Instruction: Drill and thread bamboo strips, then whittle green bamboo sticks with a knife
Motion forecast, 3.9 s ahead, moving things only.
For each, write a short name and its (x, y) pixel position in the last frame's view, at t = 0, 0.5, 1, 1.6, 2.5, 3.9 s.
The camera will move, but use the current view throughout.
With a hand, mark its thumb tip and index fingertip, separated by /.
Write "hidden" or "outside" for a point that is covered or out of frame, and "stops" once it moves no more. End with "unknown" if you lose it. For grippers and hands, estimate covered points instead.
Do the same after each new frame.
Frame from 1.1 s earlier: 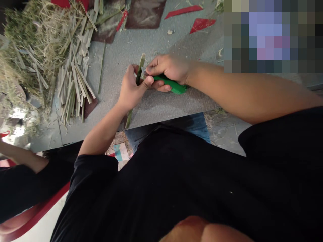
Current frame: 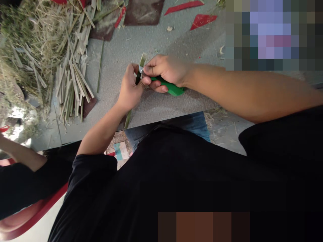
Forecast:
green utility knife: (166, 84) (167, 84) (168, 84) (166, 85) (164, 84) (162, 75)
right hand: (135, 67)/(148, 82) (134, 70)/(147, 81) (135, 77)/(147, 85) (134, 71)/(146, 84) (132, 66)/(145, 78) (143, 45)/(147, 59)

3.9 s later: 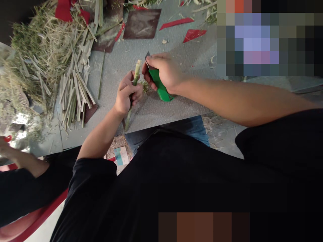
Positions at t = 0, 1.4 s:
green utility knife: (159, 83) (163, 94)
left hand: (139, 82)/(139, 82) (150, 91)/(138, 86)
right hand: (141, 57)/(145, 69) (131, 80)/(147, 93)

